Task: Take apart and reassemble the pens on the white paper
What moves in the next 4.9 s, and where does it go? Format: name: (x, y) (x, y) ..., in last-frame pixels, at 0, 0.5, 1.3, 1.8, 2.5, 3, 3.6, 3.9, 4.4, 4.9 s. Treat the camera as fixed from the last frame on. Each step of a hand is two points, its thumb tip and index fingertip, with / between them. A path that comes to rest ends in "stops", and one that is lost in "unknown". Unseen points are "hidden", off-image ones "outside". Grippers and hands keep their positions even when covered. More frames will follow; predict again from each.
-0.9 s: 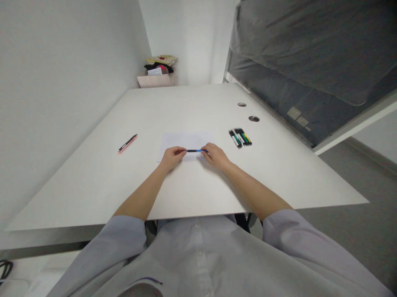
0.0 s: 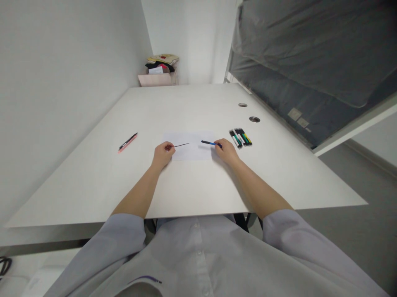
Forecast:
blue pen with black grip: (212, 143) (205, 148) stops
thin pen ink refill: (180, 145) (188, 151) (195, 149) (199, 149) (196, 150) (201, 151) stops
small pen tip cone: (169, 148) (178, 151) (184, 149) (181, 150) hidden hidden hidden hidden (186, 152) (186, 152)
small metal pen spring: hidden hidden hidden (185, 149) (192, 151) (197, 155) stops
left hand: (173, 149)/(174, 148) (182, 154)/(184, 153) (186, 150)/(189, 150) (182, 152)/(184, 151) (190, 154)/(191, 154) (186, 153)/(187, 153) (186, 154)/(189, 151) (185, 154)/(184, 148) (185, 155)/(176, 145) (185, 155)/(177, 145)
right hand: (216, 146)/(212, 144) (209, 148)/(207, 149) (200, 151)/(197, 149) (205, 150)/(203, 152) (195, 154)/(193, 153) (199, 155)/(198, 155) (199, 156)/(198, 156) (205, 150)/(206, 146) (204, 156)/(209, 145) (204, 155)/(208, 145)

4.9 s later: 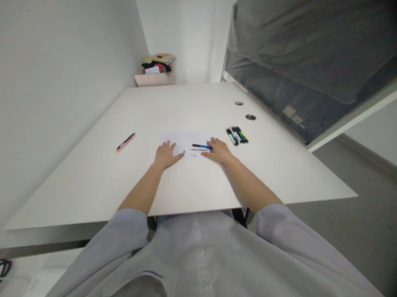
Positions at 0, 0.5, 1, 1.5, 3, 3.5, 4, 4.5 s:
right hand: (202, 154)/(205, 144) (201, 154)/(206, 144) (202, 154)/(206, 144) (201, 152)/(199, 145) (199, 153)/(197, 154) (198, 152)/(196, 154) stops

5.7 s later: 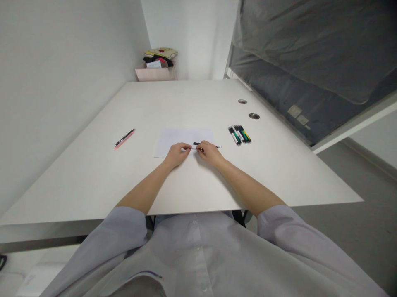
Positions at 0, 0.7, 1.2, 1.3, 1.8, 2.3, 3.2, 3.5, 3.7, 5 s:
blue pen with black grip: (199, 144) (199, 144) (204, 144) (205, 145) (204, 145) (209, 144) (199, 147) stops
thin pen ink refill: (196, 148) (195, 150) (195, 148) (191, 147) (187, 146) (184, 145) (187, 147) hidden hidden hidden
left hand: (189, 150)/(192, 148) (192, 152)/(193, 152) (188, 149)/(189, 150) (185, 148)/(187, 149) (182, 148)/(184, 148) (179, 147)/(181, 147) (185, 148)/(187, 149) stops
right hand: (199, 151)/(195, 151) (197, 151)/(193, 153) (202, 142)/(200, 144) (207, 140)/(204, 141) (204, 145)/(201, 145) (209, 145)/(205, 143) (200, 148)/(196, 147) stops

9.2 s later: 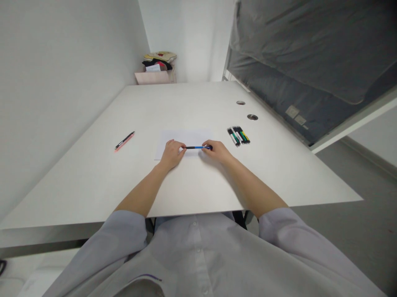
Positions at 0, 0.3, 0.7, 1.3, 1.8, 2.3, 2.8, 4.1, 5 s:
blue pen with black grip: (198, 148) (200, 144) (201, 142) (206, 144) (210, 143) (210, 143) (210, 143) (200, 147) (198, 151)
small pen tip cone: hidden hidden hidden hidden (199, 150) (198, 149) (197, 149) hidden (187, 144)
left hand: (185, 149)/(186, 149) (186, 150)/(186, 151) (188, 149)/(188, 150) (191, 150)/(191, 149) (188, 154)/(186, 149) (188, 154)/(186, 149) (191, 152)/(190, 144) (185, 151)/(187, 150) (180, 148)/(182, 140)
right hand: (202, 149)/(201, 148) (210, 134)/(205, 139) (214, 130)/(207, 139) (198, 142)/(197, 146) (202, 145)/(203, 148) (202, 147)/(203, 149) (199, 145)/(202, 148) (211, 132)/(198, 147) (199, 151)/(205, 157)

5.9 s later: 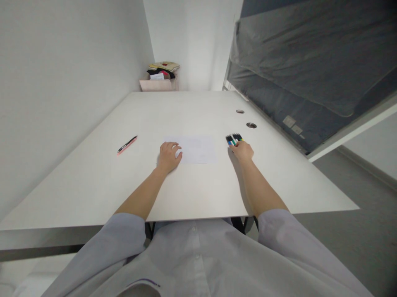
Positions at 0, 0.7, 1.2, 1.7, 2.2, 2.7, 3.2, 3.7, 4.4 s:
pink pen: (127, 147) (127, 147) (127, 147) (127, 147) (129, 145) (130, 147) (160, 141) (184, 149) (192, 149)
left hand: (181, 153)/(182, 150) (179, 153)/(180, 150) (178, 155)/(176, 151) (174, 157)/(174, 153) (130, 149)/(128, 147) (130, 149)/(127, 150) (163, 143)/(163, 145) (188, 149)/(186, 150) (181, 149)/(179, 148)
right hand: (231, 147)/(234, 148) (236, 143)/(235, 146) (210, 155)/(208, 152) (210, 155)/(209, 152) (211, 153)/(209, 151) (211, 153)/(209, 151) (212, 149)/(209, 146) (199, 150)/(198, 151) (204, 150)/(205, 148)

